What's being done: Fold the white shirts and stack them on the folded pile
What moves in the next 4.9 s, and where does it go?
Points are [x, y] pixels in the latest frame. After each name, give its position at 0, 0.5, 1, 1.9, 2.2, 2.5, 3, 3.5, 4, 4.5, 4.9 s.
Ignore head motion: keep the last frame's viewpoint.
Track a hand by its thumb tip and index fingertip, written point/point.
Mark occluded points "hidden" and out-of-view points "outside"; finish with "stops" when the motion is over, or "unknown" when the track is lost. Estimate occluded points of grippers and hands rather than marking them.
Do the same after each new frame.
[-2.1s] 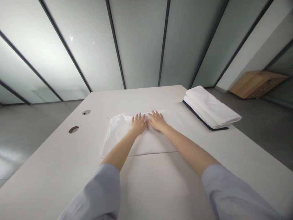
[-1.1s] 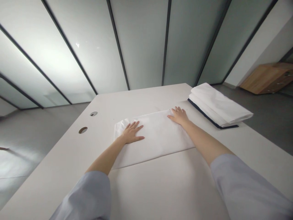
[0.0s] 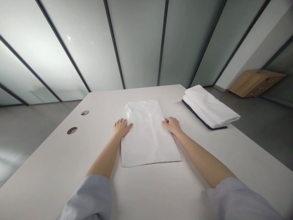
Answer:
white shirt: [146, 128] [146, 129] [146, 133] [147, 130] [148, 130] [146, 113] [149, 123] [148, 121] [149, 119] [149, 122] [149, 122]
left hand: [131, 124]/[127, 122] [131, 121]/[129, 117] [130, 122]/[130, 118] [129, 123]/[129, 121] [122, 115]/[124, 115] [122, 98]/[123, 96] [128, 136]/[132, 130] [134, 135]/[137, 126] [133, 132]/[133, 122] [130, 131]/[134, 128] [132, 125]/[132, 126]
right hand: [163, 121]/[164, 121] [163, 119]/[162, 118] [165, 125]/[159, 117] [167, 121]/[163, 118] [173, 109]/[171, 108] [168, 92]/[167, 90] [171, 133]/[165, 129] [167, 133]/[163, 123] [169, 124]/[166, 125] [167, 132]/[164, 126] [168, 126]/[166, 127]

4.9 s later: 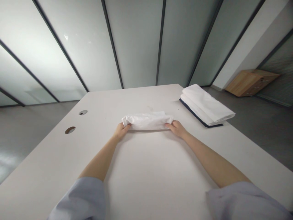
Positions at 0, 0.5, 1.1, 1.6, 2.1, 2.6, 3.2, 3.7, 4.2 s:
white shirt: [147, 121] [146, 123] [146, 124] [148, 125] [145, 125] [145, 129] stops
left hand: [131, 124]/[130, 125] [126, 122]/[124, 118] [126, 126]/[129, 121] [139, 130]/[133, 121] [127, 124]/[125, 118] [128, 127]/[129, 124] [128, 130]/[128, 126] [127, 128]/[121, 127] [118, 122]/[118, 121]
right hand: [166, 124]/[164, 125] [167, 120]/[167, 116] [166, 125]/[162, 119] [163, 126]/[159, 121] [165, 125]/[161, 120] [168, 124]/[162, 120] [168, 124]/[162, 120] [168, 124]/[162, 120] [167, 128]/[160, 122]

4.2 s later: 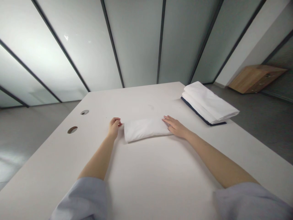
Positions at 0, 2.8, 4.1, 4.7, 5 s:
white shirt: [146, 129] hidden [213, 96] stops
left hand: [119, 121]/[120, 120] [122, 122]/[122, 122] [133, 127]/[130, 119] [135, 128]/[130, 121] [134, 129]/[131, 122]

